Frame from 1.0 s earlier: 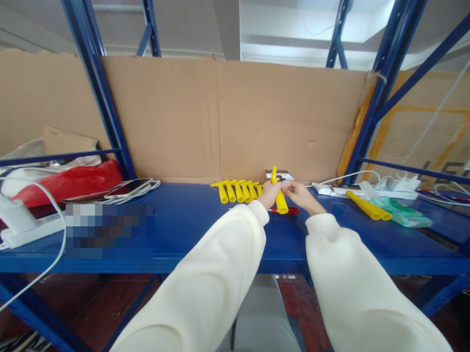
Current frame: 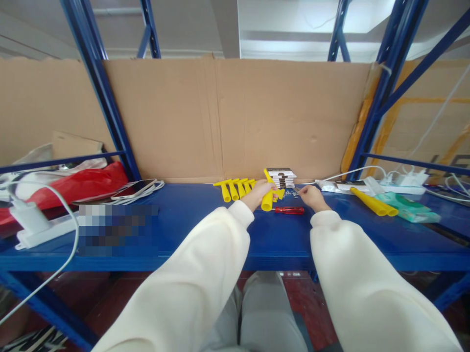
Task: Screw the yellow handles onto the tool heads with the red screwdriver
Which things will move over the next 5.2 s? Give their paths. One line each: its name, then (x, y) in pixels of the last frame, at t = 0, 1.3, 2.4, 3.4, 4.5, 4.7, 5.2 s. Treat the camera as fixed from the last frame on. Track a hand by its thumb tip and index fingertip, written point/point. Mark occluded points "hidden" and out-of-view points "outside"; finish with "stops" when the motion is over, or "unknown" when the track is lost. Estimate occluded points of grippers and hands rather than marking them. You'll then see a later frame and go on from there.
yellow T-shaped scraper handle: (269, 196) (230, 200) (233, 203) stops
red screwdriver: (283, 210) (272, 209) (279, 192) (280, 192) (282, 195) stops
left hand: (273, 187)/(273, 180) (239, 185)/(229, 173) (244, 194)/(239, 180) (245, 194)/(238, 180) (244, 198)/(239, 180) stops
right hand: (299, 193)/(296, 195) (273, 212)/(277, 210) (281, 196)/(285, 192) (281, 195)/(284, 192) (287, 196)/(289, 195) stops

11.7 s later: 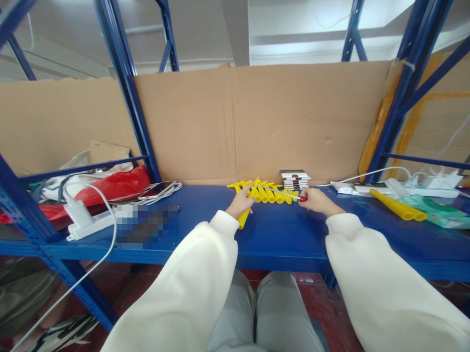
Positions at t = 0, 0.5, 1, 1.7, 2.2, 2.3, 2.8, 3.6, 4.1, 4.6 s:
yellow T-shaped scraper handle: (248, 207) (247, 207) (247, 207) (248, 207) (247, 204) (247, 204) (256, 207) (262, 208) (262, 208) (254, 206)
red screwdriver: (299, 198) (299, 198) (300, 197) (300, 197) (296, 205) (295, 207) (292, 212) stops
right hand: (300, 201)/(301, 200) (301, 202)/(302, 200) (302, 202)/(302, 200) (302, 201)/(303, 201) (297, 210)/(296, 205) (295, 211)/(295, 206) (283, 195)/(283, 194) (277, 189)/(279, 191) (277, 191)/(280, 193) (309, 189)/(307, 191)

